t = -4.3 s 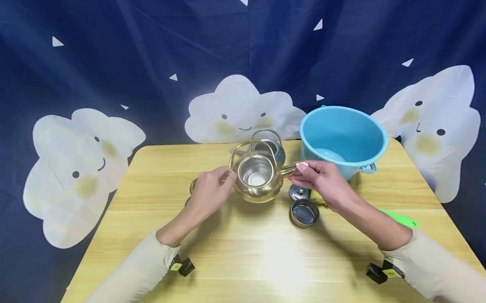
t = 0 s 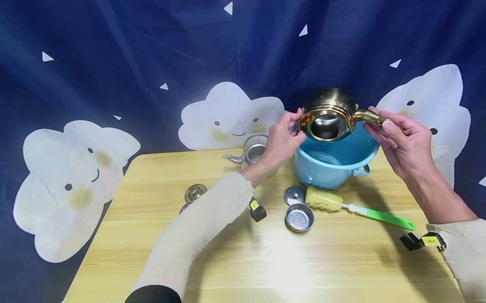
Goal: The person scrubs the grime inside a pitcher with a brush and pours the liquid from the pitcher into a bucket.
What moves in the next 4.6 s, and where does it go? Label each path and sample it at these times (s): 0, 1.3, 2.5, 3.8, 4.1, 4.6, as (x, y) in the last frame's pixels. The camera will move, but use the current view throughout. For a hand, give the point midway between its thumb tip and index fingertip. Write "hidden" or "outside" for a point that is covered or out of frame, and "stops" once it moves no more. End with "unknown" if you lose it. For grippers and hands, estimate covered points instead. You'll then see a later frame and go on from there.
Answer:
gold metal teapot: (330, 114) (334, 111) (338, 102) (340, 96) stops
right hand: (381, 117) (390, 118) (396, 115) stops

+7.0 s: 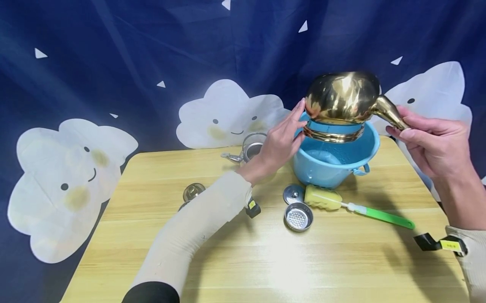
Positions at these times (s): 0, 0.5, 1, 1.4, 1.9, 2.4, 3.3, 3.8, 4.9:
left hand: (303, 117) (304, 119) (304, 122) (305, 122) (304, 125) (302, 123) (303, 128) stops
right hand: (404, 121) (404, 124) (405, 124) (405, 123) (405, 123) (406, 123) (403, 129) (403, 130) (398, 132)

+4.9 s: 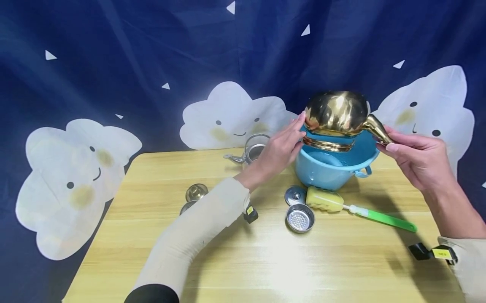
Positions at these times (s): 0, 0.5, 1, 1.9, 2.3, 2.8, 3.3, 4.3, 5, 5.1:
gold metal teapot: (337, 114) (335, 111) (328, 114) (317, 126) (306, 129) (294, 136) (281, 148) (263, 172) (255, 185) (254, 186)
left hand: (304, 136) (304, 128) (298, 126) (287, 124) (274, 127) (262, 131) (250, 139) (234, 160) (228, 171) (228, 172)
right hand: (390, 138) (390, 129) (386, 123) (380, 123) (366, 125) (353, 132) (336, 143) (310, 168) (296, 181) (295, 182)

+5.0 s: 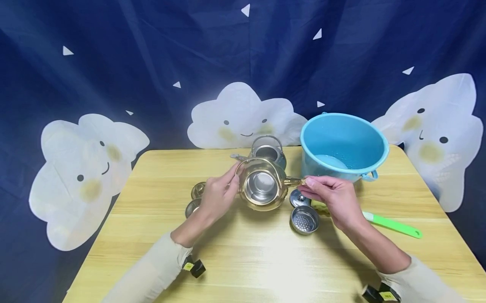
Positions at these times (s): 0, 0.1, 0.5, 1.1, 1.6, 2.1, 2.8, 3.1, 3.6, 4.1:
gold metal teapot: (263, 184) (261, 185) (256, 190) (248, 195) (246, 194) stops
left hand: (236, 169) (236, 170) (234, 171) (231, 171) (229, 169) (228, 169) (228, 170) (228, 169) (227, 171) (223, 173)
right hand: (304, 181) (302, 183) (295, 187) (287, 194) (283, 196) (281, 196) (280, 194) (281, 193) (284, 193) (287, 193)

